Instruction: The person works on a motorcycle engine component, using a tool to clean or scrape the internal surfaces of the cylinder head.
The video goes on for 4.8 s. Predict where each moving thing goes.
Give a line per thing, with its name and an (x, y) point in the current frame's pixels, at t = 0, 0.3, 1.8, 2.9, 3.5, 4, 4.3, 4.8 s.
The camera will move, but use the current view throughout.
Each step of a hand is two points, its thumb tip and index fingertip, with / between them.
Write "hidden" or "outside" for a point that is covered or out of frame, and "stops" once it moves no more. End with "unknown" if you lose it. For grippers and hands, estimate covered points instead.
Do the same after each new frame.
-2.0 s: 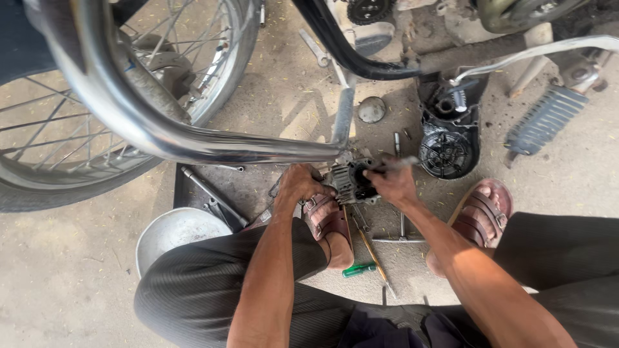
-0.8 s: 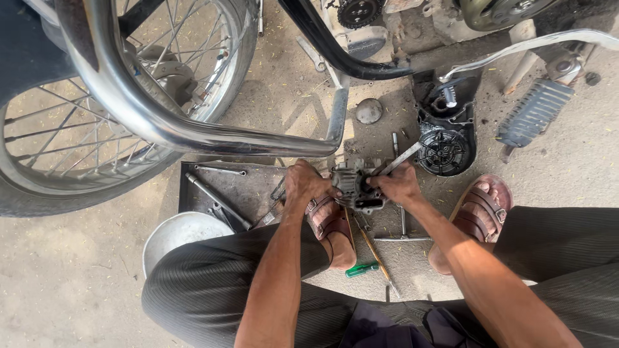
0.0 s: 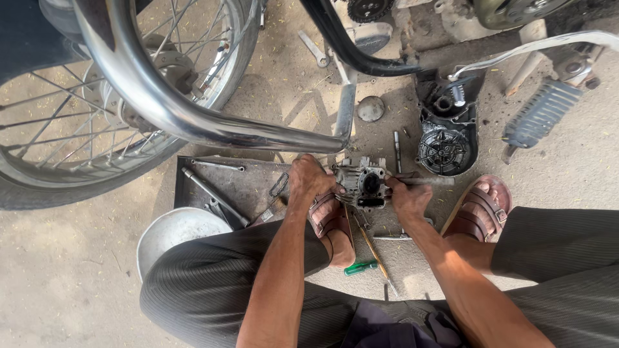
flat steel scraper blade: (422, 181) (419, 174) (391, 176) hidden hidden (379, 185) (382, 186) (386, 188)
left hand: (324, 180)/(317, 174) (323, 179)/(319, 176) (328, 183)/(301, 184) (333, 184)/(315, 183) (336, 177)/(317, 174) stops
right hand: (391, 180)/(389, 182) (390, 175)/(390, 178) (385, 183)/(378, 175) (378, 178)/(378, 181) (387, 181)/(386, 181) (380, 186)/(375, 179) (382, 178)/(382, 178) (381, 189)/(378, 187)

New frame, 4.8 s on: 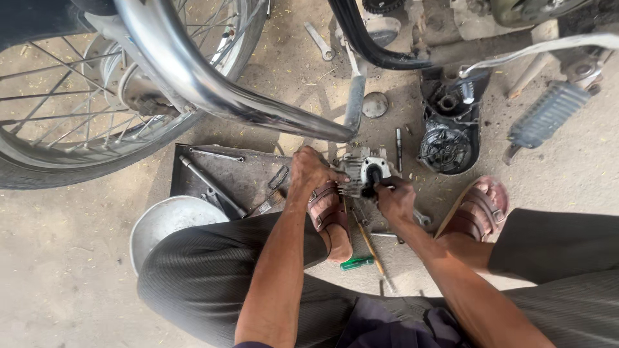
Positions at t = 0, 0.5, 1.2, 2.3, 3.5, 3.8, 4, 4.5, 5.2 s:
right hand: (384, 187)/(381, 185) (395, 183)/(392, 178) (386, 187)/(384, 190) (403, 182)/(384, 176) (393, 184)/(391, 178) (386, 183)/(382, 183) (399, 173)/(398, 178) (379, 181)/(372, 176) (377, 194)/(372, 188)

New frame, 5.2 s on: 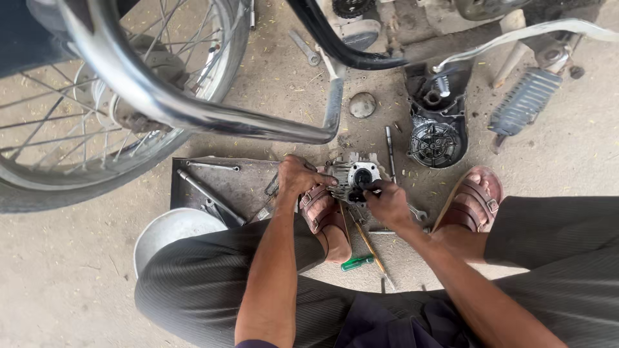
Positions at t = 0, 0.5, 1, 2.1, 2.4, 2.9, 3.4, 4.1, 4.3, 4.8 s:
finned metal cylinder head: (355, 179) (356, 178) (357, 180) (355, 173) (347, 162) (350, 160) (340, 162) (339, 160) (337, 159) (346, 161)
flat steel scraper blade: (374, 191) (369, 194) (376, 209) (392, 181) (382, 169) (394, 167) (382, 162) (356, 157) (349, 154) (369, 149)
left hand: (332, 176)/(310, 177) (335, 178)/(314, 176) (335, 182)/(317, 179) (342, 153)/(307, 154) (332, 135)/(318, 137) (334, 129)/(321, 131) (322, 138)/(309, 140) (321, 142)/(309, 142) (321, 143)/(308, 143) (328, 136)/(317, 137)
right hand: (369, 193)/(364, 188) (363, 188)/(360, 183) (367, 187)/(368, 186) (384, 185)/(385, 182) (379, 170)/(376, 162) (365, 161)/(366, 156) (376, 160)/(375, 158) (357, 155)/(358, 160) (350, 155)/(348, 156) (369, 147)/(371, 153)

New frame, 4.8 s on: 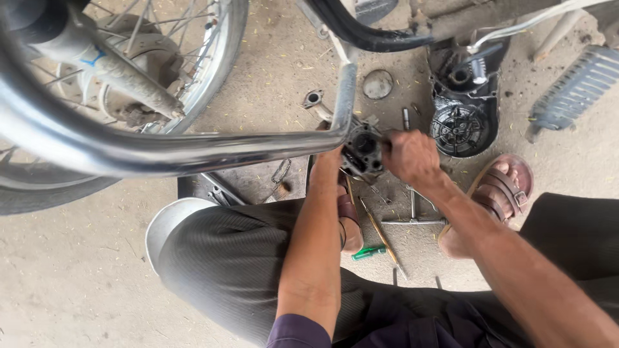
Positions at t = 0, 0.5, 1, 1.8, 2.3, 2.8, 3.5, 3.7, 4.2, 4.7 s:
finned metal cylinder head: (362, 148) (368, 144) (369, 145) (367, 148) (366, 165) (353, 191) (352, 192) (356, 189) (365, 187) (369, 186)
flat steel scraper blade: (387, 142) (409, 156) hidden hidden (429, 158) (434, 187) (443, 238) (446, 237) (447, 243) (445, 245)
left hand: (341, 121)/(329, 121) (343, 114)/(337, 111) (346, 114)/(341, 109) (343, 114)/(339, 108) (342, 116)/(337, 115) (286, 137)/(305, 148) (288, 152)/(319, 150) (290, 153)/(319, 150) (296, 153)/(327, 155) (297, 151)/(325, 153)
right hand: (387, 139)/(389, 146) (385, 140)/(385, 142) (371, 141)/(372, 137) (384, 158)/(387, 158) (419, 159)/(417, 157) (412, 160)/(395, 183) (402, 181)/(405, 182) (408, 175)/(408, 182) (422, 162)/(411, 180) (424, 161)/(416, 190)

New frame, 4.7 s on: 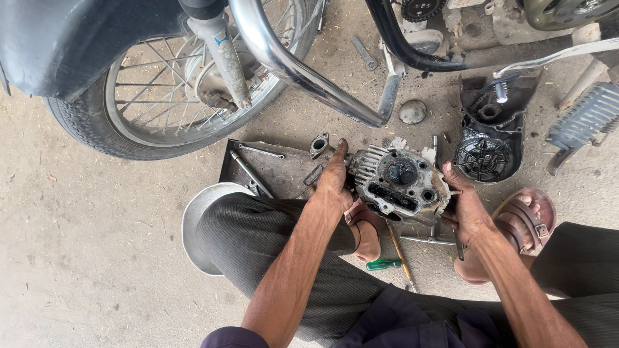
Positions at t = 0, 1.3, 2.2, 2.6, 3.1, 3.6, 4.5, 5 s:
finned metal cylinder head: (398, 181) (392, 181) (389, 177) (376, 172) (373, 171) (377, 166) (382, 167) (386, 173)
flat steel scraper blade: (458, 241) (461, 171) (468, 162) (411, 190) (429, 184) (404, 196) (419, 184) (434, 187)
left hand: (342, 141)/(363, 150) (345, 134)/(358, 143) (317, 135)/(353, 134) (308, 137)/(313, 156) (309, 135)/(327, 143) (302, 138)/(329, 148) (304, 143)/(336, 152) (308, 141)/(350, 145)
right hand: (448, 163)/(437, 192) (442, 186)/(438, 173) (446, 170)/(451, 163) (410, 183)/(407, 178) (416, 177)/(411, 175) (401, 197)/(394, 189) (417, 186)/(414, 173) (424, 181)/(417, 165)

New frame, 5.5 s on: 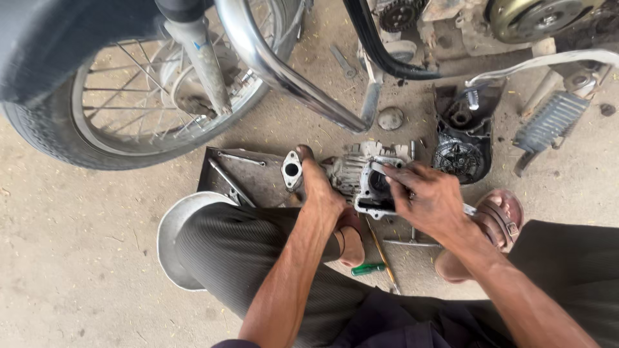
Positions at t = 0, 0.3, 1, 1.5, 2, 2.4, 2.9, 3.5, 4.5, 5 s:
finned metal cylinder head: (368, 177) (368, 178) (370, 177) (368, 174) (367, 179) (369, 174) (367, 176) (367, 176) (372, 184) (389, 195)
flat steel scraper blade: (417, 189) (416, 190) (409, 210) (398, 186) (416, 198) (399, 183) (404, 187) (402, 198) (409, 197) (414, 209)
left hand: (306, 150)/(344, 151) (302, 149)/(341, 150) (298, 145)/(307, 164) (298, 145)/(303, 173) (298, 145)/(301, 178) (295, 144)/(310, 160) (301, 140)/(305, 155) (302, 143)/(307, 157) (328, 146)/(342, 152) (351, 160)/(363, 167)
right hand: (404, 184)/(397, 170) (400, 187)/(391, 175) (402, 203)/(396, 194) (400, 193)/(394, 180) (405, 202)/(401, 194) (409, 194)/(406, 184) (416, 196)/(403, 183) (396, 191)/(395, 191) (413, 201)/(408, 195) (411, 208)/(410, 202)

